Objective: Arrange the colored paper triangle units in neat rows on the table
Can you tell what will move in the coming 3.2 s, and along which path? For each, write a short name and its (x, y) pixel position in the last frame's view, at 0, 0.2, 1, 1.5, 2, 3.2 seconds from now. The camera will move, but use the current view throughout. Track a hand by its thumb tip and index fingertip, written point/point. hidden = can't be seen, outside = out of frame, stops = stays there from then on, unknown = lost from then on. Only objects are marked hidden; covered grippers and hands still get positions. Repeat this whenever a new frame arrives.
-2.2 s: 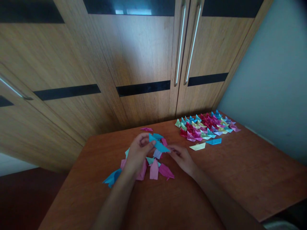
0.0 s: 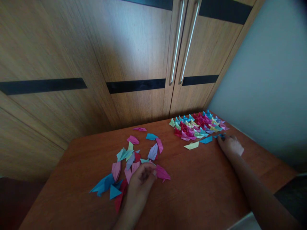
magenta folded paper unit: (159, 145) (159, 145) (159, 145) (159, 145) hidden (170, 151)
left hand: (156, 171)/(156, 170) (154, 168)/(153, 168) (144, 167)/(150, 161) (148, 150)/(151, 150) (168, 148)/(163, 143) (167, 157)/(165, 146)
right hand: (218, 136)/(222, 135) (219, 136)/(223, 134) (176, 149)/(170, 146) (175, 150)/(170, 148) (175, 149)/(170, 149) (174, 150)/(173, 153)

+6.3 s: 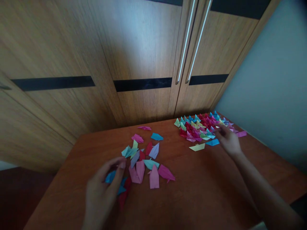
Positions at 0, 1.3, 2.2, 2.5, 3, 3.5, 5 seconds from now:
lavender folded paper unit: (135, 159) (135, 159) (143, 149) (142, 144) (159, 157) (166, 157) (203, 156)
left hand: (124, 164)/(123, 159) (133, 155)/(136, 153) (136, 150)/(138, 150) (141, 147)/(141, 148) (158, 159)/(154, 165) (157, 164)/(158, 170) (151, 175)/(153, 181)

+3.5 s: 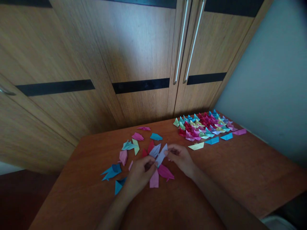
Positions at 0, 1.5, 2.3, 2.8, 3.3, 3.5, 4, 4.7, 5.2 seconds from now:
lavender folded paper unit: (162, 156) (201, 155) (215, 153) (245, 139) stops
yellow-green folded paper unit: (136, 146) (136, 146) (136, 146) (136, 146) (136, 146) (136, 146) (136, 146) (140, 144) (143, 143)
left hand: (156, 163)/(157, 169) (150, 174)/(152, 181) (149, 175)/(151, 180) (151, 175)/(152, 182) (150, 173)/(152, 179) (139, 167)/(142, 167) (143, 149)/(136, 149) (139, 145)/(135, 141) (141, 147)/(142, 144)
right hand: (165, 152)/(165, 153) (206, 165)/(203, 156) (218, 163)/(217, 155) (248, 146)/(245, 142) (247, 141)/(245, 136) (224, 140)/(223, 131) (169, 158)/(163, 155) (171, 159)/(165, 157) (171, 159)/(165, 158)

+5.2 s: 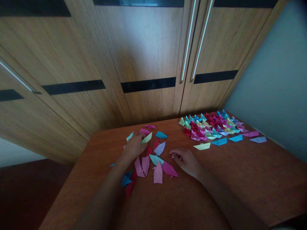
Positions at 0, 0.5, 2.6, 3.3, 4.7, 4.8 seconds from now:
yellow-green folded paper unit: (147, 138) (166, 144) (241, 157) (243, 145) stops
left hand: (146, 143)/(147, 140) (168, 149)/(168, 155) (164, 193)/(167, 200) (166, 192)/(168, 200) (152, 145)/(152, 144) (150, 145)/(152, 146)
right hand: (175, 157)/(169, 155) (176, 151)/(173, 150) (250, 156)/(252, 153) (242, 151)/(244, 148) (183, 149)/(180, 153) (183, 149)/(180, 153)

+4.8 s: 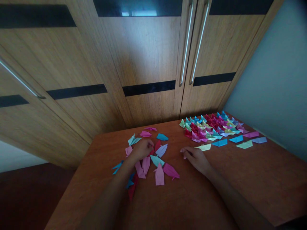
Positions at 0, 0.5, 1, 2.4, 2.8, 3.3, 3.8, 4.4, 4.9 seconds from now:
red folded paper unit: hidden (156, 145) (175, 165) hidden (227, 149) stops
light pink folded paper unit: (140, 170) (140, 170) (140, 170) (140, 170) (140, 170) (140, 170) (140, 170) (142, 167) (134, 150)
left hand: (151, 147)/(154, 148) (158, 135)/(159, 132) (178, 154)/(179, 147) (191, 171)/(197, 171) (180, 177)/(187, 176) (166, 179)/(173, 179) (133, 177)/(135, 173) (142, 174)/(142, 163) (135, 150)/(138, 147)
right hand: (185, 150)/(182, 155) (184, 149)/(181, 152) (181, 158)/(181, 160) unknown

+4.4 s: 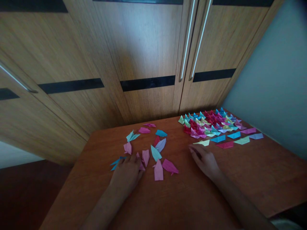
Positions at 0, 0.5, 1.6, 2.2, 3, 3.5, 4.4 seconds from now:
light pink folded paper unit: (140, 163) (132, 146) (177, 161) (206, 151) stops
dark red folded paper unit: (133, 178) (133, 178) (133, 178) (133, 178) (133, 178) (133, 178) (135, 170)
left hand: (140, 169)/(141, 159) (133, 146)/(136, 143) (174, 161)/(175, 160) (164, 172)/(169, 174) (141, 177)/(145, 175) (133, 193)/(138, 178) (133, 180)/(139, 168)
right hand: (193, 151)/(189, 146) (194, 150)/(190, 146) (181, 161)/(180, 162) (211, 149)/(211, 144) (206, 160)/(206, 150) (205, 160)/(205, 150) (205, 159)/(204, 149)

